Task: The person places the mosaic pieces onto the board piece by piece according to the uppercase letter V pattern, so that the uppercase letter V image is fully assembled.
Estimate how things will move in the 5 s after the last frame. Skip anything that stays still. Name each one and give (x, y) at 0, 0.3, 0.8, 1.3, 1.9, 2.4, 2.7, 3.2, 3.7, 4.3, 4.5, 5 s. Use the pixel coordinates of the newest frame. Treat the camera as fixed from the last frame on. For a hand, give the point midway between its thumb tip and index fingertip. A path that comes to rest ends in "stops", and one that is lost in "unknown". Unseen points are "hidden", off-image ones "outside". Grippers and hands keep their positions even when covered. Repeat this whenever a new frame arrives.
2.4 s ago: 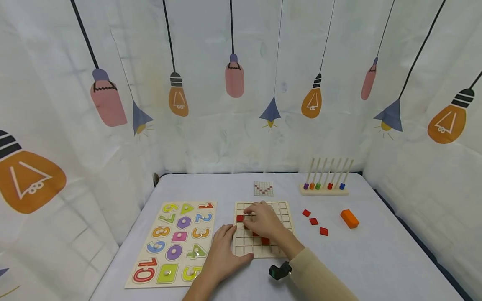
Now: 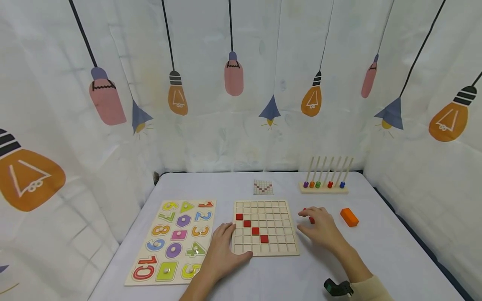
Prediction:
red square mosaic tile: (323, 230) (323, 230) (323, 230) (323, 229) (323, 229) (323, 229) (323, 225) (317, 224) (307, 226) (298, 227) (296, 227) (290, 227)
right hand: (292, 223) (298, 224) (309, 229) (314, 232) (317, 235) (318, 235) (318, 231) (311, 229) (301, 230) (292, 232) (290, 231) (282, 232)

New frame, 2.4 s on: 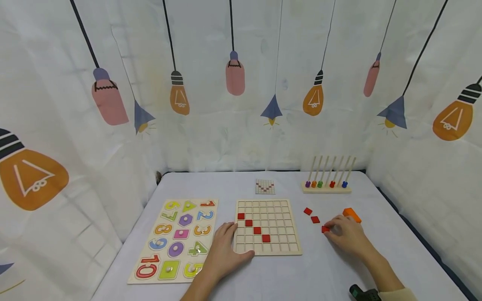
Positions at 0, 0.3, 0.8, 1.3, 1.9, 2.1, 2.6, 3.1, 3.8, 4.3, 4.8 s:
red square mosaic tile: (325, 229) (325, 225) (319, 224) (309, 225) (300, 226) (298, 226) (292, 226) (284, 226) (276, 228) stops
right hand: (319, 235) (319, 231) (313, 229) (303, 230) (294, 231) (291, 231) (284, 231) (276, 231) (267, 233) stops

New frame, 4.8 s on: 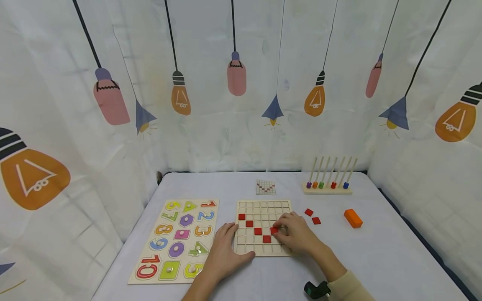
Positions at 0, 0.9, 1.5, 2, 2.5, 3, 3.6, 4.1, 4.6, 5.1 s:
red square mosaic tile: (316, 221) (316, 221) (316, 221) (316, 221) (316, 220) (316, 220) (317, 220) (314, 216) (307, 216) (298, 219)
right hand: (266, 235) (281, 225) (297, 221) (304, 221) (308, 223) (308, 224) (309, 224) (307, 220) (300, 220) (290, 224)

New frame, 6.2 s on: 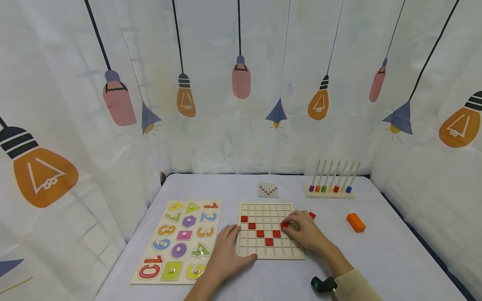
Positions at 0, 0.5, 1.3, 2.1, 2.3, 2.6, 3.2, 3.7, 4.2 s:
right hand: (275, 229) (274, 229) (278, 226) (292, 219) (295, 218) (299, 217) (305, 218) stops

